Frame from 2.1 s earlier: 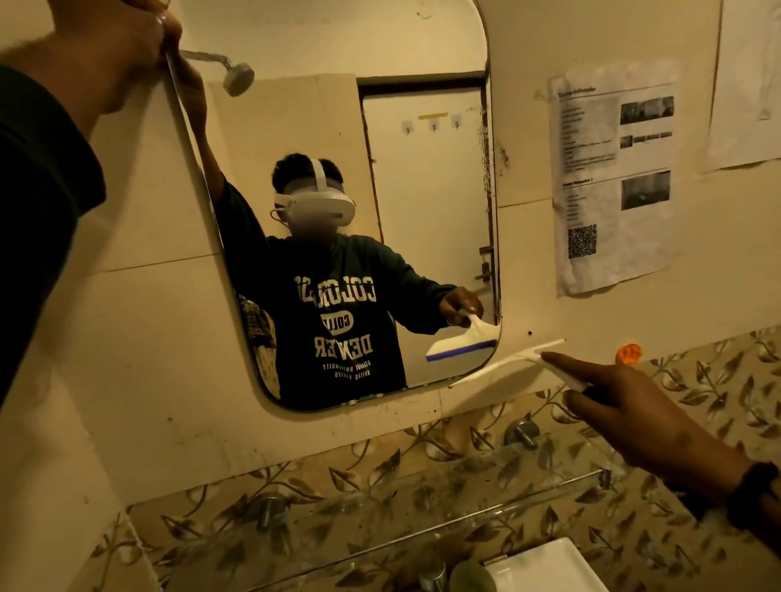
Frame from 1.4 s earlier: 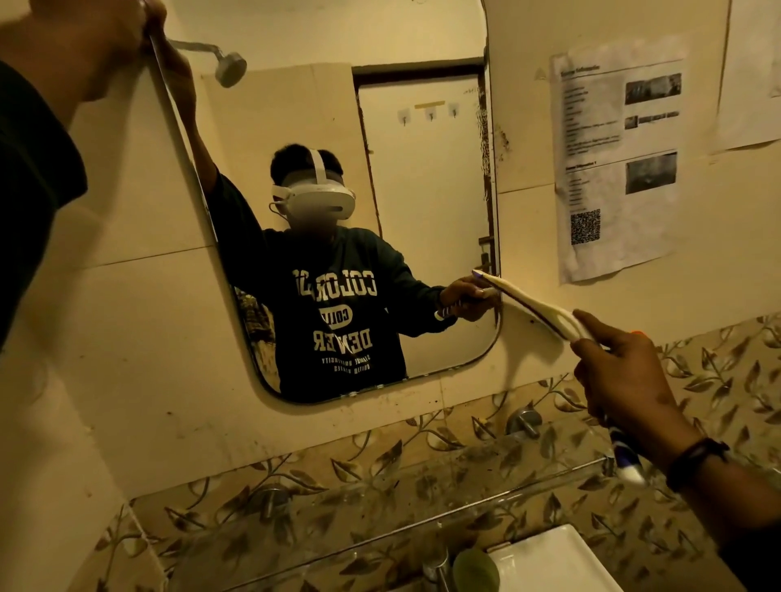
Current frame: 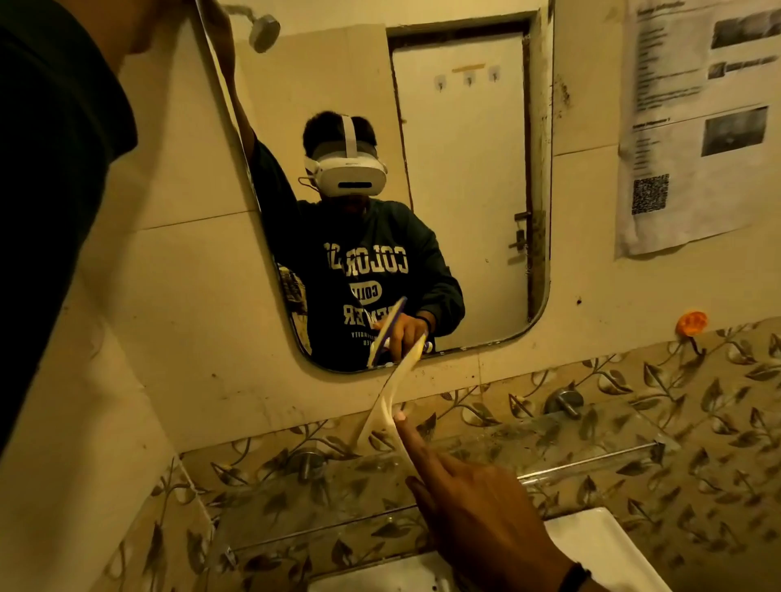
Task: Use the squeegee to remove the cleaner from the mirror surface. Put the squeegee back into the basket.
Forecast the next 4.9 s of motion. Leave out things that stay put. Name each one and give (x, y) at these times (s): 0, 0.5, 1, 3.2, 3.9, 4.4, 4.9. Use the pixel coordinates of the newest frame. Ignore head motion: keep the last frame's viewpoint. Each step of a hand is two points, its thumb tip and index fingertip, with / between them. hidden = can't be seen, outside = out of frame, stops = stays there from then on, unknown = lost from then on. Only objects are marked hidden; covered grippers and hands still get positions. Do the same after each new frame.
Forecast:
white squeegee with blue striped handle: hidden hidden hidden (566, 333) (755, 340) outside outside

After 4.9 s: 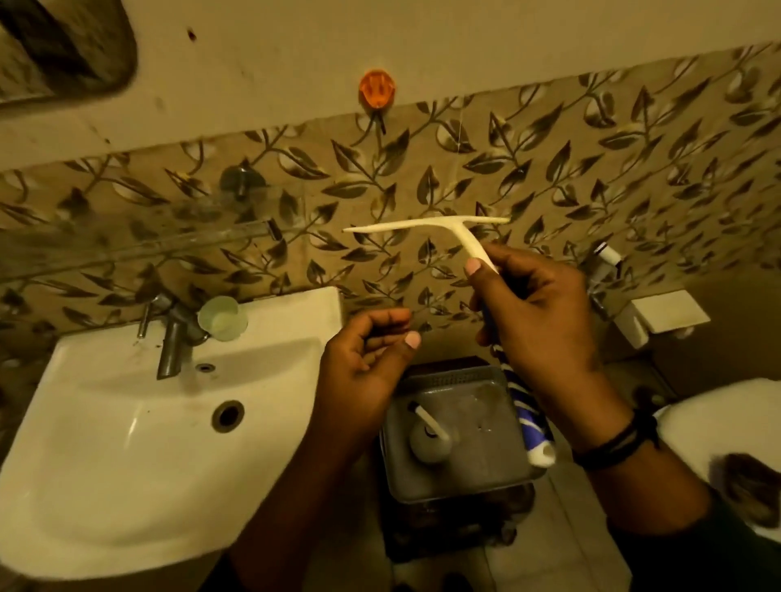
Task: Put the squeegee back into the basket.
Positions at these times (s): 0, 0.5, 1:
white squeegee with blue striped handle: (477, 251) (503, 327) (484, 383)
left hand: (413, 337)/(409, 311) (443, 368)/(430, 338) (438, 392)/(429, 374)
right hand: (474, 260)/(469, 233) (499, 327)/(491, 315) (481, 381)/(478, 392)

